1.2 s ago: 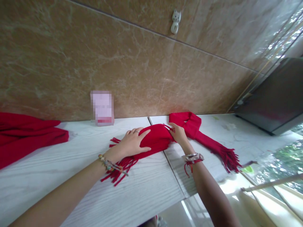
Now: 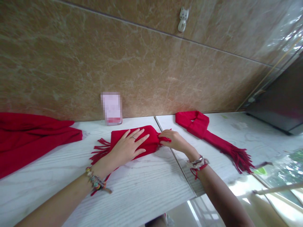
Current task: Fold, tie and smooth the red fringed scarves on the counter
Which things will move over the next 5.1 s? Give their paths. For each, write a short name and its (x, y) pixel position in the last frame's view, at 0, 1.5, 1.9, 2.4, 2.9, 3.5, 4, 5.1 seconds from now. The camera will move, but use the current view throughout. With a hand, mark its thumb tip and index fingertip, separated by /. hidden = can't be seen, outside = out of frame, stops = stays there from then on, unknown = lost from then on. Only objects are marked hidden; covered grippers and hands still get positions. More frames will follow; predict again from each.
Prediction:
left hand: (145, 149)/(149, 136) (143, 147)/(150, 138) (143, 150)/(150, 140) (142, 153)/(151, 140) (132, 154)/(140, 135) (133, 157)/(140, 139) (116, 142)/(120, 139) (112, 146)/(124, 146)
right hand: (159, 141)/(156, 140) (164, 143)/(164, 147) (155, 145)/(151, 129) (158, 144)/(151, 126) (160, 123)/(153, 120) (155, 128)/(157, 130) (162, 134)/(160, 135) (150, 138)/(143, 141)

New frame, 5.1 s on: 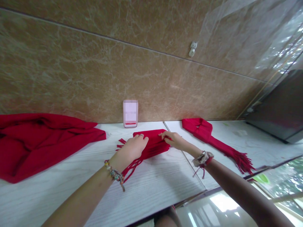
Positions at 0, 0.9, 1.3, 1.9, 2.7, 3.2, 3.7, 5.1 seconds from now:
left hand: (137, 144)/(145, 145) (141, 147)/(140, 152) (139, 138)/(143, 140) (136, 147)/(142, 149) (150, 147)/(154, 139) (148, 158)/(155, 146) (137, 138)/(141, 138) (143, 135)/(143, 131)
right hand: (166, 140)/(160, 141) (165, 143)/(164, 147) (162, 141)/(157, 135) (158, 139)/(157, 141) (169, 142)/(166, 140) (169, 133)/(169, 133) unknown

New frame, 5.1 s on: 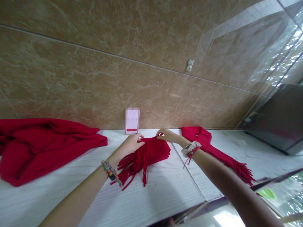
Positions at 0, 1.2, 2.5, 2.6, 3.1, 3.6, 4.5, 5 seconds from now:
left hand: (144, 142)/(144, 137) (147, 144)/(149, 145) (134, 143)/(129, 147) (141, 144)/(138, 145) (144, 152)/(147, 151) (148, 152)/(151, 148) (146, 153)/(148, 148) (135, 145)/(137, 147)
right hand: (158, 137)/(155, 138) (159, 138)/(154, 137) (157, 147)/(151, 142) stops

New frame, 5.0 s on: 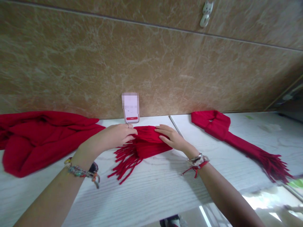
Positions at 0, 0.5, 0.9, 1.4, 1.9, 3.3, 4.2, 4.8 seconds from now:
red fringed scarf: (148, 142) (146, 142) (149, 142) (148, 148) (149, 150) (134, 133) (116, 150) (117, 147)

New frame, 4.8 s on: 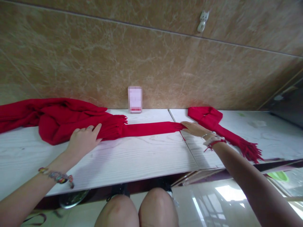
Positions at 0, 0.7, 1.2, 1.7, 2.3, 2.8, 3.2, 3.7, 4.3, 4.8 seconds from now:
red fringed scarf: (124, 129) (123, 129) (124, 129) (125, 129) (118, 131) (96, 134) (89, 136) (91, 136) (107, 134) (107, 134)
left hand: (99, 136)/(98, 124) (104, 134)/(102, 122) (105, 135)/(103, 122) (105, 135)/(103, 123) (101, 131)/(98, 120) (39, 126)/(36, 114) (18, 146)/(21, 131) (47, 145)/(52, 127) (102, 137)/(108, 130) (103, 136)/(109, 131)
right hand: (182, 129)/(180, 124) (179, 127)/(170, 124) (175, 127)/(170, 124) (193, 126)/(184, 122) (157, 130)/(155, 126) (167, 131)/(163, 126) (170, 131)/(165, 127) (145, 131)/(142, 124) (141, 134)/(138, 129) (181, 128)/(178, 124)

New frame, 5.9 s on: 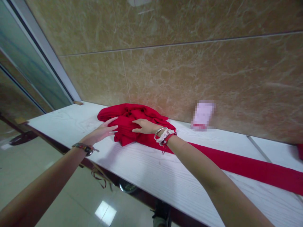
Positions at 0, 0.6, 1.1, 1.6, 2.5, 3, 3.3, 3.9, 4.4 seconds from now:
red fringed scarf: (142, 137) (141, 137) (165, 143) (175, 146) (179, 145) (183, 147) (184, 147) (188, 150) (194, 152)
left hand: (119, 125)/(119, 117) (122, 128)/(120, 117) (127, 133)/(121, 119) (120, 127)/(121, 122) (153, 143)/(156, 142) unknown
right hand: (132, 131)/(131, 122) (140, 123)/(136, 122) (205, 134)/(199, 134) (239, 134)/(227, 132) (293, 174)/(269, 162) outside/(292, 172) outside/(290, 170) (288, 169)/(275, 163) outside

